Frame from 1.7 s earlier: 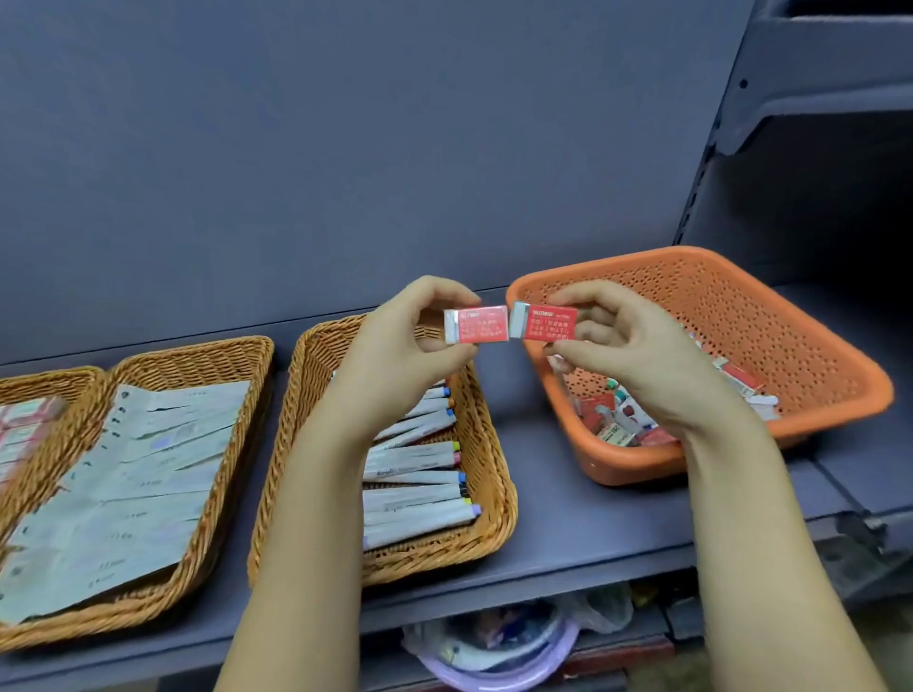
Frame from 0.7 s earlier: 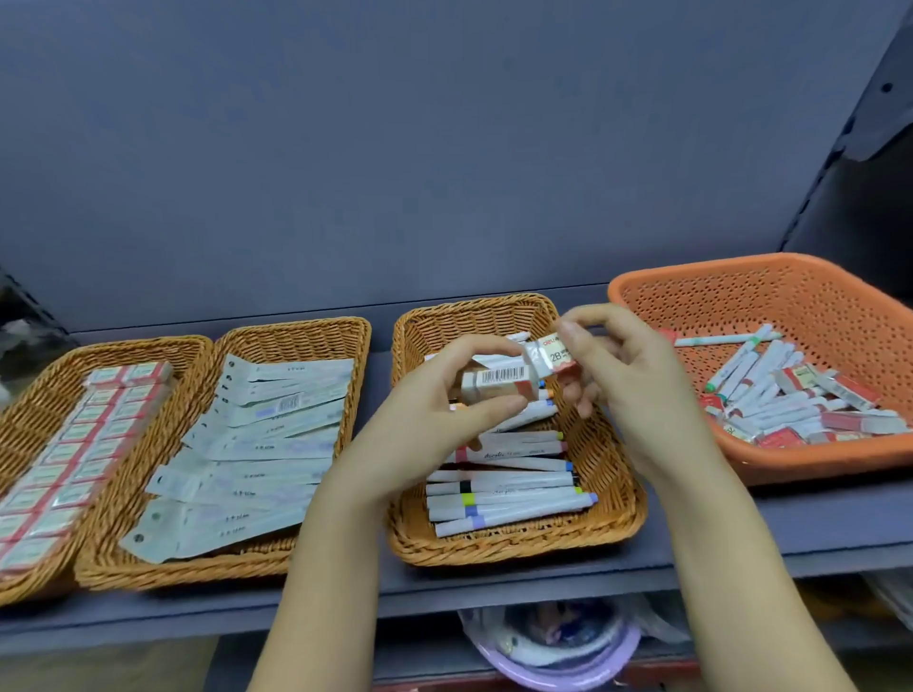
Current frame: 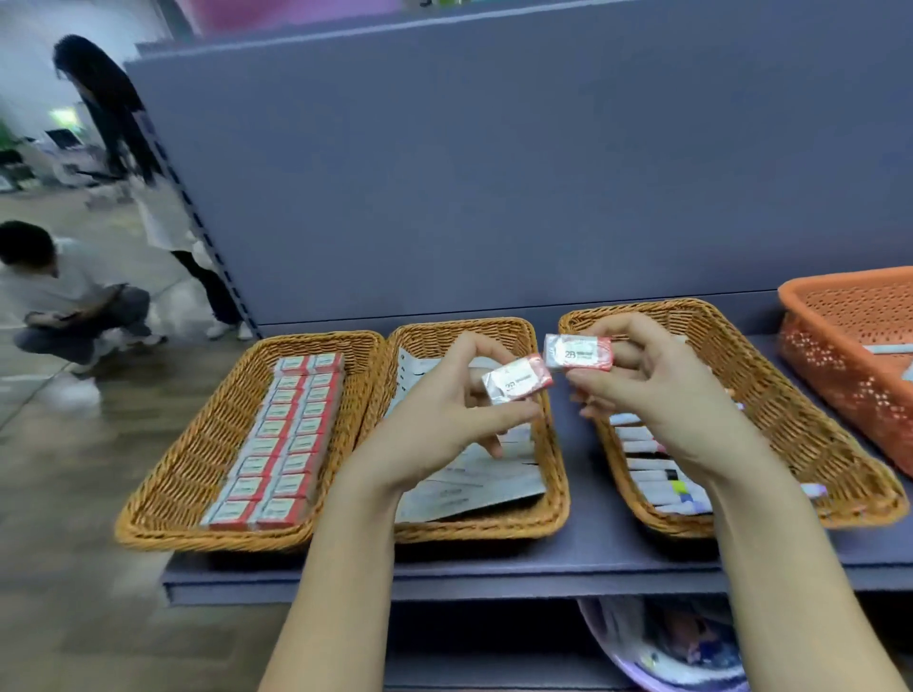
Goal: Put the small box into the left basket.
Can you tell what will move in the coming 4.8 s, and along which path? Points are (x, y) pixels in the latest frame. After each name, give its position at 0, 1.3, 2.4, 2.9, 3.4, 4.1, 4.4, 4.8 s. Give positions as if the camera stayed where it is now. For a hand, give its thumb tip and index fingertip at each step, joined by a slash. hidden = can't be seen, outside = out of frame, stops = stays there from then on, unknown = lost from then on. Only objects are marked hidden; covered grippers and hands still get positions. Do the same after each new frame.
small red and white eraser box: (516, 378) (295, 380) (305, 376) (292, 375) stops
small red and white eraser box: (578, 351) (324, 372) stops
left hand: (536, 405)/(521, 368) (287, 386)/(294, 365) (298, 361)/(306, 350) (435, 351)/(437, 329) (690, 356)/(670, 332) outside outside outside
right hand: (566, 375)/(579, 340) (305, 375)/(318, 355) (305, 368)/(318, 354) (443, 352)/(464, 337) (713, 365)/(724, 349) outside outside outside

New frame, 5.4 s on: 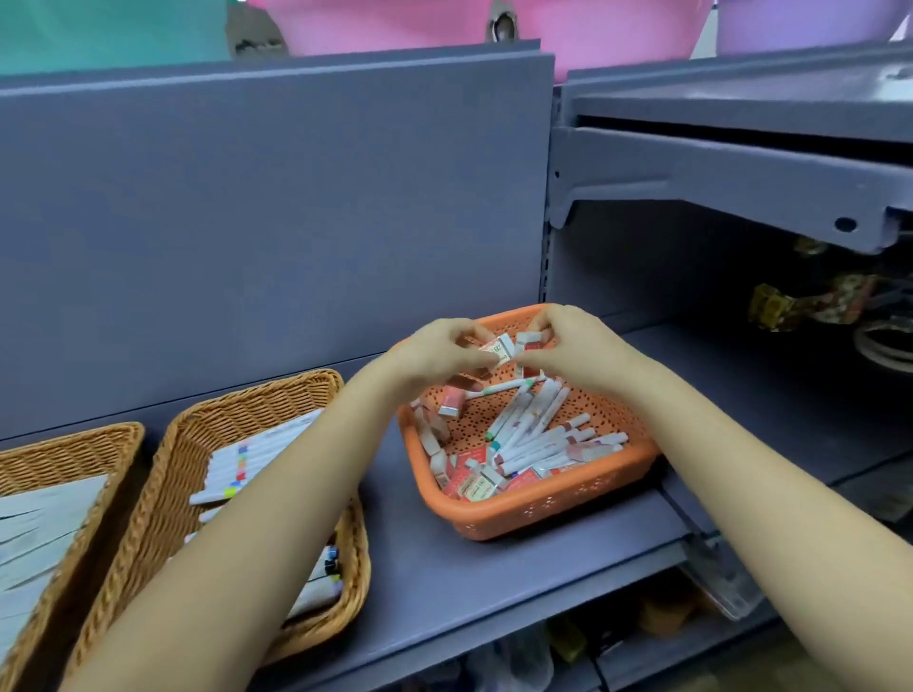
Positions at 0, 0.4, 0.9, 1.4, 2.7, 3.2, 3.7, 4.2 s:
small red and white eraser box: (496, 350) (370, 364) (272, 414) (263, 467) outside outside outside outside
small red and white eraser box: (532, 338) (408, 350) (336, 401) (315, 453) outside outside outside outside
left hand: (498, 360)/(498, 350) (379, 377)/(387, 352) (280, 423)/(282, 383) (268, 480)/(277, 450) outside outside outside outside
right hand: (514, 354)/(534, 344) (392, 347)/(404, 342) (343, 384)/(317, 395) (297, 471)/(292, 437) outside outside outside outside

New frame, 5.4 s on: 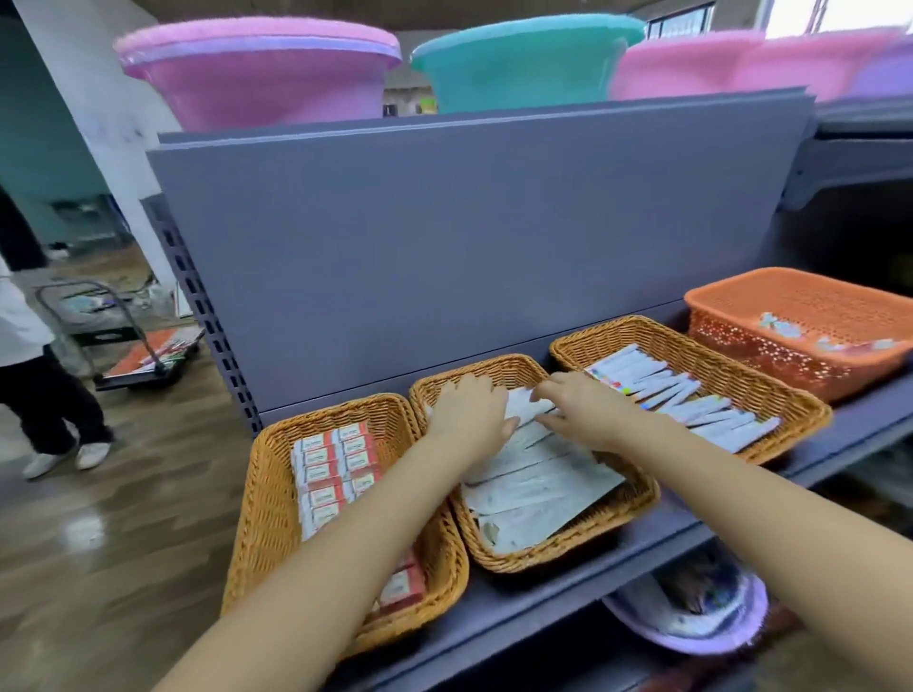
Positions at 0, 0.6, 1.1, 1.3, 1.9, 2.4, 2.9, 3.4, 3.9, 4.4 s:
small red and white eraser box: hidden hidden hidden hidden hidden (825, 308) (795, 292) (773, 295) (747, 309) (661, 360)
small red and white eraser box: hidden hidden hidden hidden hidden (849, 301) (821, 275) (805, 289) (776, 295) (696, 343)
left hand: (520, 411)/(500, 390) (749, 350)/(713, 339) (803, 322)/(778, 315) (808, 328)/(783, 323) (871, 354)/(854, 359) (838, 316)/(834, 307) (796, 292)/(790, 285) (786, 291)/(777, 285) (750, 317)/(749, 295) (669, 368)/(660, 345)
right hand: (532, 410)/(528, 393) (761, 351)/(749, 338) (833, 324)/(818, 313) (838, 330)/(817, 322) (851, 347)/(851, 350) (852, 307)/(824, 294) (823, 289)/(821, 264) (808, 306)/(806, 275) (778, 311)/(781, 284) (699, 354)/(694, 331)

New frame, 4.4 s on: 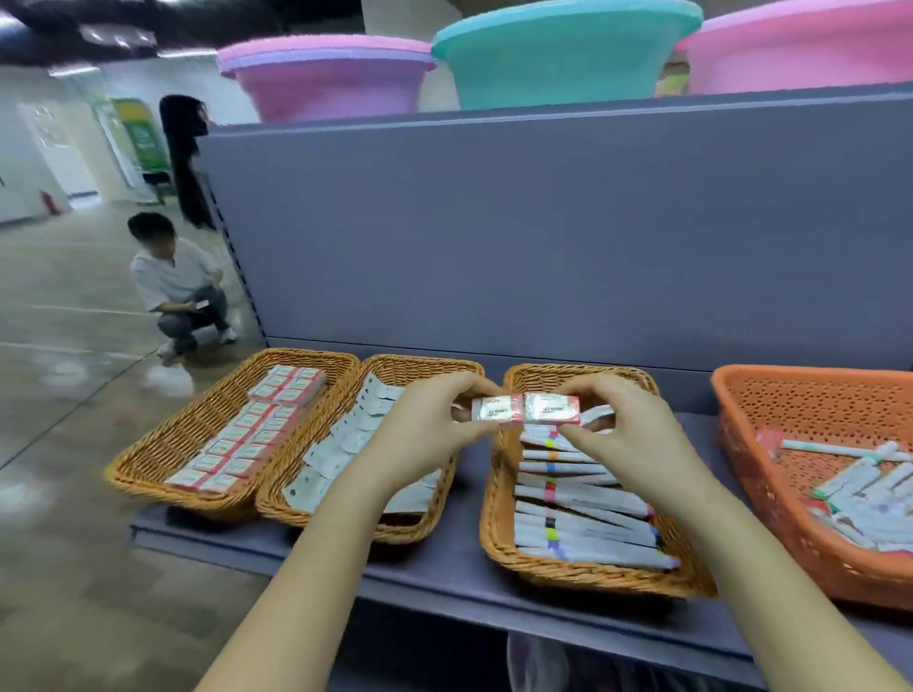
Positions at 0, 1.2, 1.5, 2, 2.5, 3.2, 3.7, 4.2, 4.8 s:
small red and white eraser box: (496, 410) (244, 396) (241, 398) (251, 405) stops
small red and white eraser box: (551, 408) (274, 386) (274, 395) (277, 406) stops
left hand: (499, 421)/(507, 394) (245, 402)/(258, 383) (243, 403)/(257, 384) (254, 404)/(272, 386) (256, 399)/(265, 390) (404, 396)/(416, 383) (652, 449)/(637, 424) (829, 444)/(806, 419) (786, 490)/(798, 502)
right hand: (560, 424)/(547, 393) (267, 390)/(279, 371) (266, 401)/(283, 380) (271, 407)/(285, 386) (266, 405)/(279, 390) (420, 400)/(441, 388) (688, 470)/(708, 457) outside (885, 519)/(873, 520)

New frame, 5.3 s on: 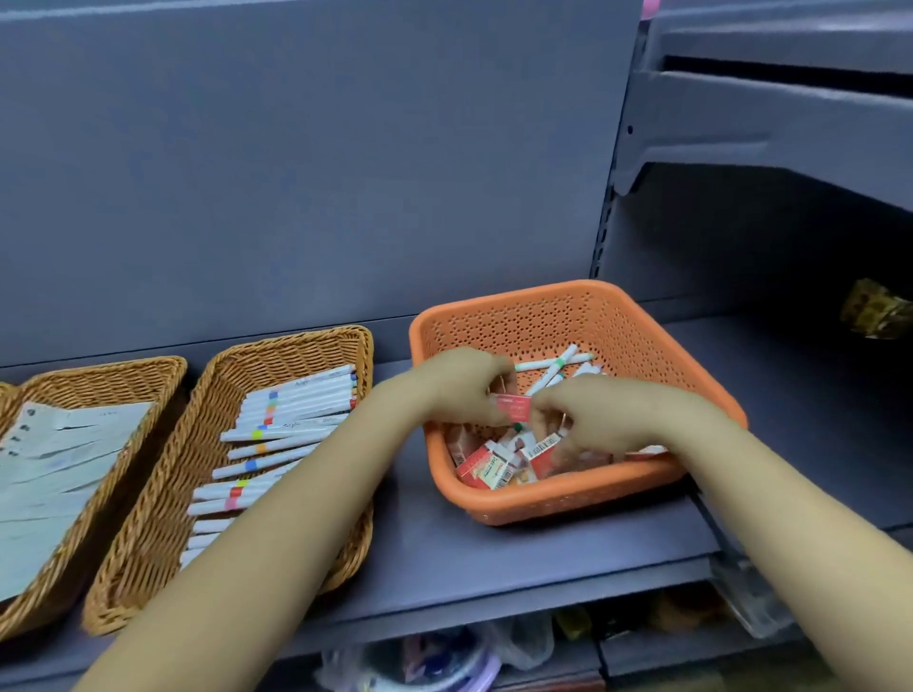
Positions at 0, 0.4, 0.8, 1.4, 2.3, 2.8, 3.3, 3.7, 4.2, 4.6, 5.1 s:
small red and white eraser box: (511, 408) (485, 351) (452, 336) (439, 338) (444, 367) (374, 356) (52, 428) outside outside outside outside
small red and white eraser box: (542, 449) (546, 353) (513, 317) (498, 329) (493, 360) (436, 347) (133, 417) outside outside outside outside
left hand: (511, 419)/(510, 391) (487, 367)/(492, 337) (451, 354)/(454, 323) (418, 303)/(441, 341) (458, 376)/(458, 348) (377, 366)/(373, 341) (44, 450)/(33, 418) outside outside outside outside
right hand: (546, 458)/(540, 440) (545, 350)/(537, 330) (509, 336)/(506, 292) (494, 334)/(491, 316) (495, 384)/(478, 344) (440, 368)/(433, 332) (130, 435)/(130, 395) outside outside outside outside

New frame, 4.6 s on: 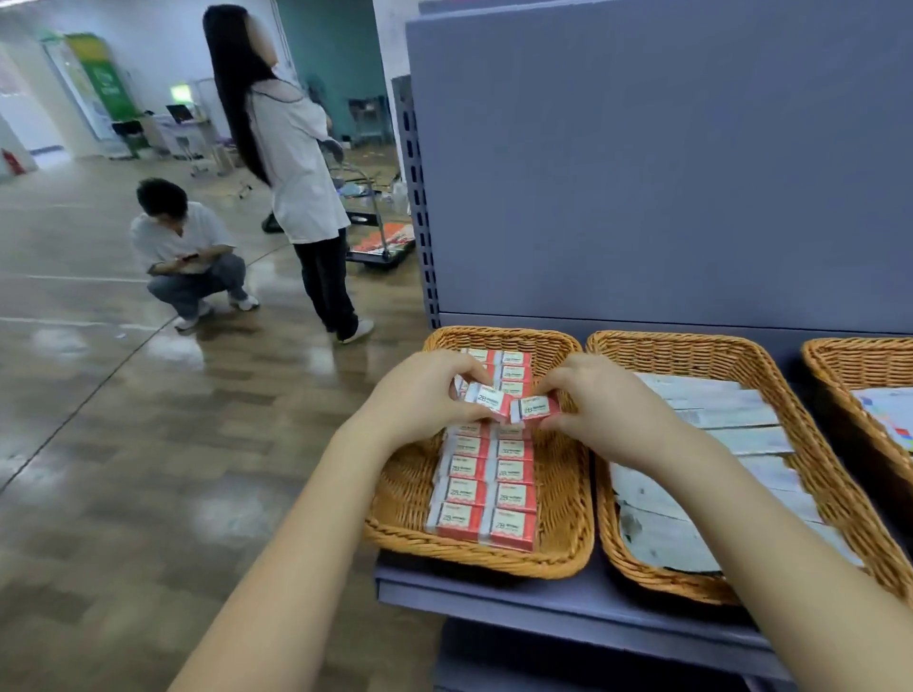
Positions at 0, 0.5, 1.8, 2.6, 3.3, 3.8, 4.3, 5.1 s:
small red and white eraser box: (488, 399) (467, 424) (464, 419) hidden hidden hidden hidden hidden
small red and white eraser box: (535, 408) (516, 426) hidden hidden hidden hidden hidden hidden
left hand: (501, 404)/(495, 375) (473, 425)/(473, 395) (663, 384)/(653, 360) outside outside outside outside outside
right hand: (525, 412)/(523, 379) (504, 429)/(512, 394) (681, 397)/(683, 367) outside outside outside outside outside

